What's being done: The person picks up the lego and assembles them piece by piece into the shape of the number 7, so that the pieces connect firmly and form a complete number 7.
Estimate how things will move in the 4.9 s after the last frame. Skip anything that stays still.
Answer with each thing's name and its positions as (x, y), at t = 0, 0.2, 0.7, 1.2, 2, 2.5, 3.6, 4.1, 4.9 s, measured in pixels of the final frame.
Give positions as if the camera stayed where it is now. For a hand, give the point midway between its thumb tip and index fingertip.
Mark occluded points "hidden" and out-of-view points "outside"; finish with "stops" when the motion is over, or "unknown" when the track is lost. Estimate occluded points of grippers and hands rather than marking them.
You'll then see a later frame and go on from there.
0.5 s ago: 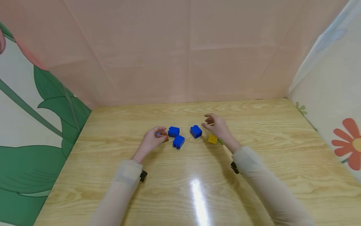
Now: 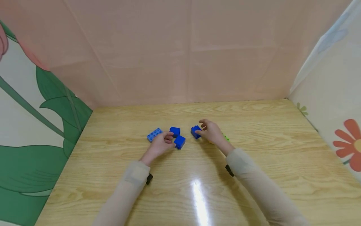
dark blue square brick: (179, 143) (179, 142) (179, 142) (180, 141) (181, 142) (185, 141) (188, 143) stops
dark blue square brick: (196, 132) (196, 132) (196, 132) (197, 129) (198, 125) (195, 127) (188, 134) stops
left hand: (181, 140) (183, 141) (186, 143) (186, 142) (188, 140) (192, 139) (193, 132) (193, 131) (193, 134)
right hand: (204, 127) (203, 128) (203, 130) (206, 126) (207, 126) (204, 127) (196, 133) stops

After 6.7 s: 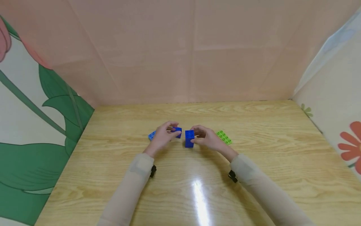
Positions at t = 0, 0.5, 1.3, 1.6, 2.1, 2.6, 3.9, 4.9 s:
dark blue square brick: (190, 136) (190, 136) (189, 134) (186, 132) stops
dark blue square brick: (178, 132) (176, 132) (176, 127) (173, 122) (173, 120) (177, 120) (183, 122) (184, 124)
left hand: (186, 128) (182, 128) (183, 126) (179, 122) (178, 118) (184, 117) (189, 120) (190, 120)
right hand: (197, 136) (197, 135) (196, 134) (194, 131) (193, 128) (193, 121) stops

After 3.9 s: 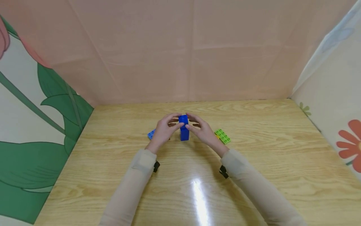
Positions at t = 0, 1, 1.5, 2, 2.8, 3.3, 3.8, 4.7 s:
right hand: (193, 119) (194, 120) (194, 121) (194, 121) (194, 122) (194, 123) (205, 122) (230, 132)

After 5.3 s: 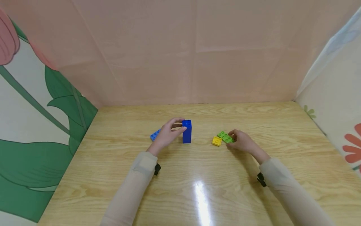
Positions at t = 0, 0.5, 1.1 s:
lime green flat brick: (225, 137) (224, 125) (207, 112)
right hand: (234, 140) (234, 128) (218, 116)

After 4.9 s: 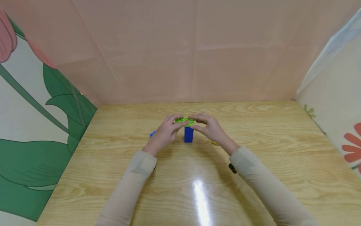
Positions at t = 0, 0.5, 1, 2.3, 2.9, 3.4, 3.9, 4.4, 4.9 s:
dark blue square brick: (188, 139) (188, 139) (196, 137) (229, 132) (228, 133) (226, 133) (220, 135) (213, 136) (207, 138)
dark blue square brick: (189, 134) (189, 134) (197, 132) (233, 126) (231, 127) (229, 128) (222, 129) (215, 130) (208, 132)
dark blue square brick: (189, 129) (189, 129) (199, 126) (236, 121) (235, 122) (232, 122) (225, 123) (216, 125) (210, 127)
lime green flat brick: (185, 121) (186, 121) (196, 119) (237, 111) (234, 113) (231, 113) (223, 114) (214, 116) (207, 118)
yellow square brick: (214, 143) (214, 143) (214, 143) (218, 141) (219, 144) (212, 144) (202, 132) (195, 123) (190, 119)
left hand: (192, 125) (192, 124) (193, 118) (226, 140) (225, 144) (222, 144) (211, 132) (204, 123) (198, 120)
right hand: (196, 122) (197, 121) (208, 119) (248, 114) (247, 114) (243, 115) (235, 116) (226, 118) (219, 119)

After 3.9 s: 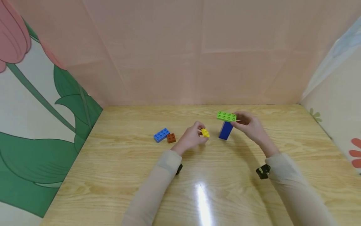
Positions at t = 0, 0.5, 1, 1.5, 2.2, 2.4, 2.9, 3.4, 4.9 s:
dark blue square brick: (223, 136) (216, 138) (210, 139) stops
dark blue square brick: (226, 131) (218, 132) (211, 134) (209, 134) stops
dark blue square brick: (228, 125) (220, 126) (213, 128) (210, 129) hidden hidden hidden hidden hidden
lime green flat brick: (227, 116) (218, 118) (211, 120) (207, 121) stops
yellow square brick: (205, 133) (199, 124) (194, 120) stops
left hand: (214, 133) (207, 124) (202, 121) (200, 120) (201, 121) (201, 121) (201, 121) (198, 119) (166, 135)
right hand: (239, 118) (230, 120) (223, 121) (218, 121) (207, 121) (205, 121) stops

